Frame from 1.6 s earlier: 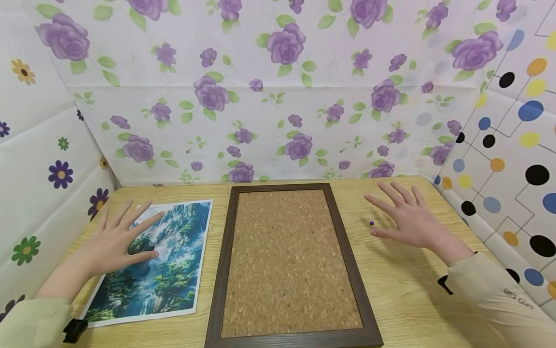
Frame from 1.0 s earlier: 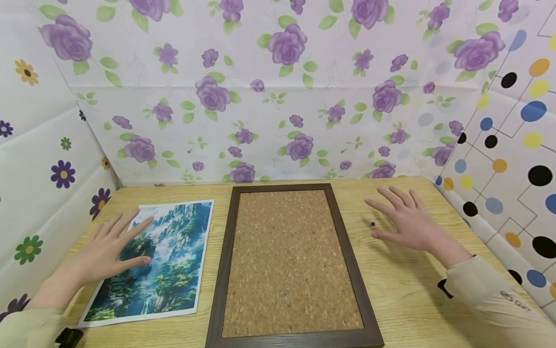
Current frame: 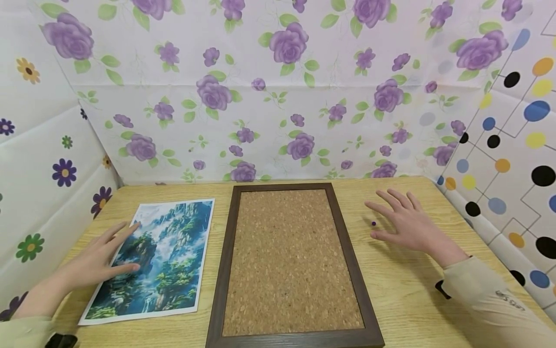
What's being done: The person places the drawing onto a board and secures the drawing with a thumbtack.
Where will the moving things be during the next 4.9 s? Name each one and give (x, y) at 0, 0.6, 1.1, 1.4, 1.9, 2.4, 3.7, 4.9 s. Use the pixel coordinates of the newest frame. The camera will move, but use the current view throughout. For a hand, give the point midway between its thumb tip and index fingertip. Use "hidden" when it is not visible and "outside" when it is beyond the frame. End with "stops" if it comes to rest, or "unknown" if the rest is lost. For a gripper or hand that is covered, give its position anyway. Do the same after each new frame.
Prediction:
landscape drawing on paper: (161, 255) (161, 255) (161, 255) (160, 255) (160, 254) (160, 254) (165, 248) (180, 217)
left hand: (142, 242) (132, 247) (132, 252) (133, 257) (126, 254) (121, 253) (123, 242) (133, 217)

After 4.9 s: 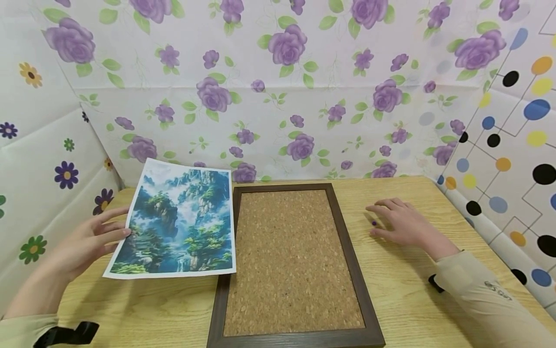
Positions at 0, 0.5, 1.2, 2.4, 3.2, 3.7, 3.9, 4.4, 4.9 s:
landscape drawing on paper: (181, 218) (218, 223) (237, 221) (267, 230) (279, 238) (281, 240) (281, 241) (283, 244) (286, 246)
left hand: (135, 218) (173, 220) (193, 217) (225, 225) (235, 230) (237, 231) (238, 232) (239, 236) (242, 240)

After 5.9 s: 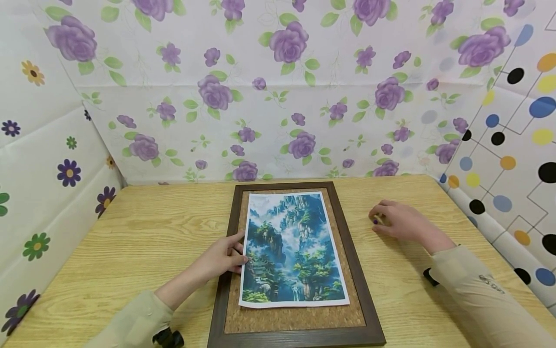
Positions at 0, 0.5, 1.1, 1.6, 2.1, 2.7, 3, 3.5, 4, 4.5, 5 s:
small purple thumbtack: (375, 221) (376, 221) (376, 222) (376, 222) (376, 222) (376, 223) (370, 214) (347, 194) (321, 185) (298, 185) (287, 192)
right hand: (366, 223) (368, 224) (370, 224) (371, 223) (371, 223) (371, 223) (365, 215) (342, 194) (316, 185) (294, 185) (283, 191)

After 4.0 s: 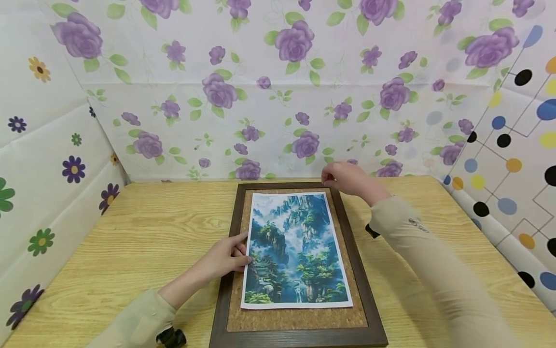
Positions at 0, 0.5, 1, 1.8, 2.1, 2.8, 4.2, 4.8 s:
small purple thumbtack: (324, 185) (301, 185) (290, 191) stops
right hand: (320, 185) (297, 185) (286, 190) stops

